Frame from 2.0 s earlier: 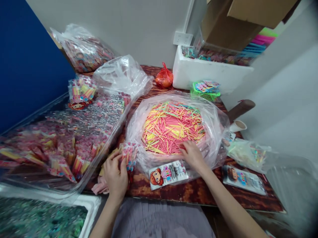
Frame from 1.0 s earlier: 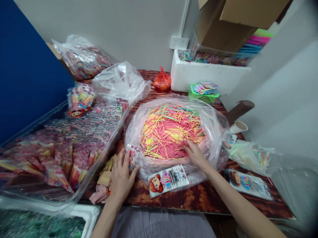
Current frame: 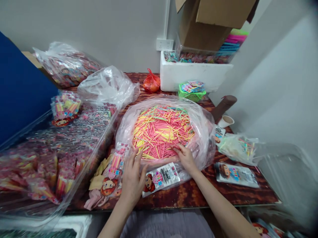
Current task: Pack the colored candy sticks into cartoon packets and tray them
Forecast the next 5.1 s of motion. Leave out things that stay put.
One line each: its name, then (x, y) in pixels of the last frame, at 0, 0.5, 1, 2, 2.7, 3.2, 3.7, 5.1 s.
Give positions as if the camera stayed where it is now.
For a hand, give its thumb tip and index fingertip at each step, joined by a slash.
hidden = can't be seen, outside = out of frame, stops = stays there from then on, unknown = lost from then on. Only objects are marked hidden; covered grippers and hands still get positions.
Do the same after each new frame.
cartoon girl candy packet: (160, 179) (160, 179) (165, 175) (163, 176) (151, 175) (159, 174) (150, 180) (148, 186)
bunch of pink candy sticks: (176, 147) (175, 150) (174, 153) (174, 157) (174, 157) (175, 157) (186, 147) (167, 147)
left hand: (146, 164)/(144, 150) (180, 159)/(179, 144) (163, 170)/(162, 162) (160, 166)/(159, 170) (151, 159)/(151, 167) (158, 165)/(159, 168) (147, 162)/(150, 163) (145, 169)/(149, 171)
right hand: (175, 148)/(171, 148) (173, 152)/(169, 150) (174, 152)/(169, 152) (172, 156)/(169, 157) (173, 157)/(170, 157) (173, 158)/(170, 157) (183, 147)/(181, 148) (168, 139)/(168, 141)

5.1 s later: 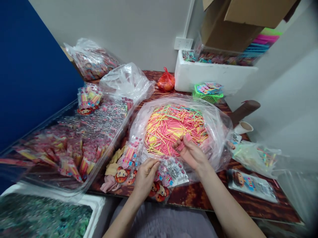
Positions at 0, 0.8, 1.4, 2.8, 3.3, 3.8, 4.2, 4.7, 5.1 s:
cartoon girl candy packet: (160, 180) (157, 179) (138, 170) (127, 162) stops
cartoon girl candy packet: (173, 174) (173, 174) (173, 174) (173, 174) (173, 174) (169, 176) stops
bunch of pink candy sticks: (181, 145) (160, 160) (141, 165) (129, 154) stops
left hand: (158, 163)/(162, 166) (155, 161)/(158, 159) (137, 158)/(140, 156) (164, 167)/(165, 165) (162, 165)/(169, 160) (164, 166)/(165, 169) (162, 166)/(163, 168) (161, 170)/(162, 174) (160, 174)/(162, 176)
right hand: (184, 137)/(183, 139) (166, 148)/(162, 144) (160, 158)/(155, 156) (198, 166)/(192, 166) (178, 166)/(176, 155) (179, 161)/(178, 167) (178, 159)/(176, 165) (177, 156)/(173, 161) (170, 136)/(167, 132)

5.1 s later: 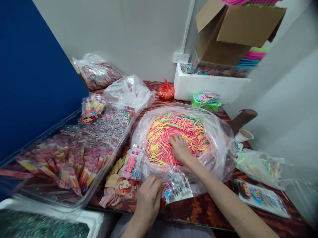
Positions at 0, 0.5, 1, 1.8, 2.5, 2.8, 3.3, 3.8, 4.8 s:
bunch of pink and yellow candy sticks: hidden hidden hidden (191, 157) (184, 145) (185, 138) (189, 158) stops
left hand: (163, 185)/(166, 188) (166, 188)/(170, 191) (166, 188)/(169, 190) (167, 187)/(170, 187) (167, 188)/(169, 190) (167, 187)/(169, 189) (167, 188)/(170, 187) (168, 188)/(171, 187) (171, 184)/(175, 184)
right hand: (173, 145)/(169, 141) (176, 141)/(174, 139) (175, 139)/(173, 139) (188, 156)/(187, 154) (183, 148)/(183, 149) (184, 140)/(184, 142) (186, 158)/(185, 158) (187, 160)/(185, 159) (186, 160)/(183, 161)

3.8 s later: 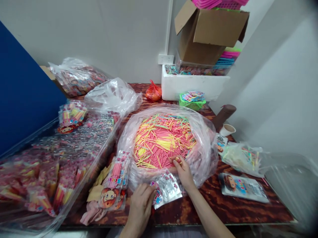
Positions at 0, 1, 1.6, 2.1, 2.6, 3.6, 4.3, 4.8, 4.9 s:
cartoon girl candy packet: (161, 192) (162, 190) (161, 192) (160, 191) (172, 176) (143, 187) (143, 189) (141, 185) (142, 185)
left hand: (155, 192)/(158, 190) (157, 188)/(160, 187) (155, 191)/(159, 195) (156, 195)/(159, 199) (168, 177)/(173, 176) (141, 172)/(142, 168) (139, 174)/(138, 171) (136, 170)/(136, 168) (135, 170)/(135, 167)

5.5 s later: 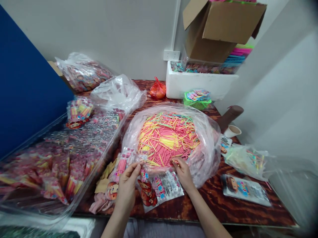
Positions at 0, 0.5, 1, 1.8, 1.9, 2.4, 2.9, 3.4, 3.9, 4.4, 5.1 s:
bunch of pink and yellow candy sticks: (175, 162) (176, 163) (176, 162) (182, 149) (179, 150) (175, 151) (165, 150) (161, 148) (156, 155) (151, 158) (149, 161)
left hand: (141, 167)/(141, 164) (141, 169)/(140, 166) (140, 169)/(140, 166) (137, 166)/(138, 164) (138, 166)/(138, 164) (142, 168)/(146, 167) (146, 171)/(151, 171) (144, 169)/(150, 168) (145, 166)/(150, 164) (143, 168)/(148, 166) (142, 167)/(146, 165)
right hand: (173, 162)/(170, 162) (174, 162)/(170, 162) (174, 160)/(170, 161) (180, 149)/(180, 152) (178, 150)/(177, 153) (173, 151)/(172, 153) (163, 142)/(163, 141) (161, 137)/(158, 140) (153, 150)/(151, 153) (151, 153)/(149, 155) (153, 151)/(149, 149)

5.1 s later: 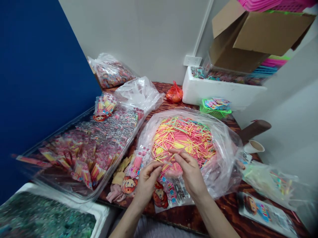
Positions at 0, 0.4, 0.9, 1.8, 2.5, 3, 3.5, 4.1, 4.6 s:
cartoon girl candy packet: (160, 185) (159, 185) (160, 187) (139, 171) (132, 171) stops
bunch of pink and yellow candy sticks: (168, 163) (167, 166) (160, 172) (139, 161) (135, 164) stops
bunch of yellow candy sticks: hidden hidden hidden (181, 144) (191, 141) (196, 170) (199, 174) stops
left hand: (161, 167)/(164, 165) (161, 168)/(164, 166) (160, 175)/(160, 165) (137, 166)/(133, 153) (159, 173)/(161, 160) (194, 178)/(196, 161) (175, 184)/(174, 171) (173, 181)/(174, 183) (169, 176)/(172, 177)
right hand: (174, 154)/(170, 151) (176, 157)/(173, 152) (164, 166)/(160, 169) (182, 147)/(180, 146) (188, 144)/(189, 149) (192, 174)/(189, 174) stops

